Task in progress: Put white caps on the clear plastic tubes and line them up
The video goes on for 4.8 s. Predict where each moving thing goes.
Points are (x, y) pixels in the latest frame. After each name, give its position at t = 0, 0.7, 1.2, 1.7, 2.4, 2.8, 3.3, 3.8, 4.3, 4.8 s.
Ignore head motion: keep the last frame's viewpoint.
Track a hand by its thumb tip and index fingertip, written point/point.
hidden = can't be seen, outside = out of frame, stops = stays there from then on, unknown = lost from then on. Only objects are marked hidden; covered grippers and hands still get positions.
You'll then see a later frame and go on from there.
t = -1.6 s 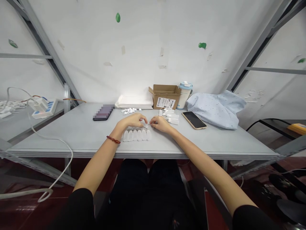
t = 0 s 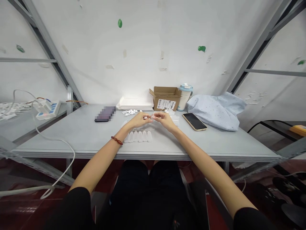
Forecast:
left hand: (154, 120)/(152, 122) (148, 120)/(150, 114) (150, 114)/(148, 110) (150, 114)/(148, 113) (153, 113)/(151, 113) (152, 116)/(152, 115) (153, 116)/(150, 118) (153, 116)/(150, 121) (153, 116)/(153, 117) (152, 117)/(152, 118)

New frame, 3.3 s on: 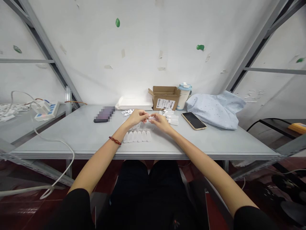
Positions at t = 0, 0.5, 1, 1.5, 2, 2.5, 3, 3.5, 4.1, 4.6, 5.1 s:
right hand: (149, 120)/(149, 117) (150, 119)/(152, 117) (151, 116)/(153, 117) (152, 114)/(154, 117) (152, 114)/(154, 116) (152, 115)/(153, 117) (150, 116)/(151, 117) (151, 115)/(152, 119) (152, 114)/(157, 122) stops

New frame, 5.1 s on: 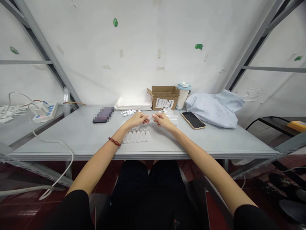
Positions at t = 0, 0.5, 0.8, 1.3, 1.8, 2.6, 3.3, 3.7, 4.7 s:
clear plastic tube: (152, 118) (162, 107) (170, 110) (170, 112) hidden hidden hidden hidden hidden
clear plastic tube: (148, 137) (148, 137) (148, 137) (148, 137) (148, 137) (149, 126) (148, 123) (149, 122) (150, 118)
white cap: (149, 118) (159, 106) (167, 110) hidden hidden hidden hidden hidden hidden
white cap: hidden hidden hidden hidden (130, 112) (139, 112) (146, 115) stops
left hand: (151, 116)/(147, 123) (136, 110)/(136, 114) (126, 112)/(130, 112) (130, 114)/(134, 115) (129, 117)/(132, 116) (141, 112)/(139, 113) (146, 115)/(146, 114) stops
right hand: (151, 113)/(156, 120) (163, 106)/(161, 109) (170, 110)/(169, 108) (171, 112)/(170, 110) (155, 126)/(152, 128) (150, 126)/(148, 126) (150, 126)/(145, 126) (152, 124)/(151, 128) (151, 117)/(152, 115)

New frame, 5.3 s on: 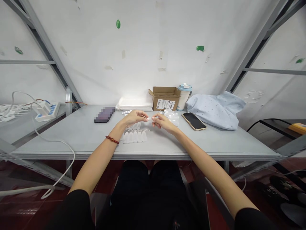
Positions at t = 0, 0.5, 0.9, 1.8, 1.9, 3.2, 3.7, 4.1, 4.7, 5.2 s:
clear plastic tube: (151, 119) (151, 119) (151, 118) (151, 119) (151, 118) (151, 118) (151, 118) (161, 109) (171, 112) hidden
white cap: (148, 119) (148, 118) (148, 118) (148, 119) (148, 118) (148, 118) (148, 118) (159, 109) (168, 111) hidden
left hand: (149, 120)/(148, 118) (151, 117)/(148, 122) (151, 115)/(150, 118) (152, 117)/(147, 123) (152, 116)/(147, 122) (152, 116)/(148, 121) (151, 118)/(150, 120) (136, 111)/(137, 112) (126, 117)/(129, 115) (128, 116)/(131, 115)
right hand: (151, 118)/(153, 119) (152, 116)/(153, 118) (152, 115)/(153, 118) (151, 117)/(153, 119) (150, 118)/(153, 118) (152, 116)/(154, 121) (151, 116)/(156, 124) (163, 109)/(162, 112) (173, 111)/(171, 107) (159, 117)/(157, 116)

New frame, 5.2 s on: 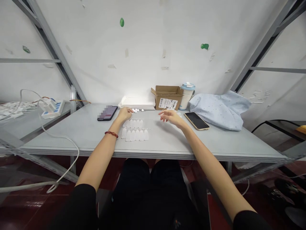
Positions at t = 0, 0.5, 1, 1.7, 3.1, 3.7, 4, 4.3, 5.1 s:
clear plastic tube: (146, 135) (146, 135) (150, 135) (152, 121) (153, 121) (153, 120) stops
white cap: (132, 111) (142, 110) (143, 114) (148, 118) stops
left hand: (131, 115)/(134, 114) (142, 113)/(141, 112) (145, 113)/(144, 115) (149, 116)/(148, 116) (151, 119)/(151, 118) (152, 117)/(152, 118) (153, 117)/(150, 121) (153, 120)/(153, 120) (153, 116)/(150, 119)
right hand: (162, 116)/(159, 115) (149, 134)/(144, 134) (149, 132)/(146, 134) (154, 125)/(152, 125) (153, 124)/(155, 122) (154, 118)/(157, 117) (155, 117)/(157, 117) (155, 117)/(157, 117) (154, 119)/(155, 116)

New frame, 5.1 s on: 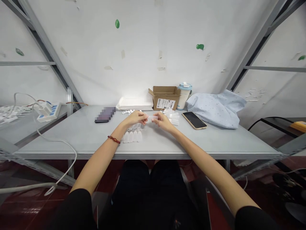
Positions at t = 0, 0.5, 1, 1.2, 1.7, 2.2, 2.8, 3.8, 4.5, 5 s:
clear plastic tube: (152, 119) (152, 118) (152, 118) (153, 118) (152, 118) (153, 118) (157, 112) (171, 112) hidden hidden
white cap: (148, 118) (148, 118) (149, 117) (149, 118) (149, 118) (150, 118) (154, 112) (169, 111) hidden hidden
left hand: (151, 117)/(148, 120) (151, 115)/(149, 119) (152, 118)/(148, 121) (152, 119)/(149, 120) (152, 117)/(149, 123) (152, 119)/(149, 122) (141, 111)/(141, 113) (129, 117)/(133, 116) (138, 114)/(136, 115) (139, 113)/(137, 114)
right hand: (152, 120)/(153, 117) (152, 117)/(153, 117) (153, 116)/(153, 117) (152, 116)/(154, 119) (152, 115)/(153, 119) (152, 114)/(158, 120) (159, 110)/(159, 113) (172, 111)/(171, 108) (149, 119)/(145, 116) (142, 126)/(137, 125)

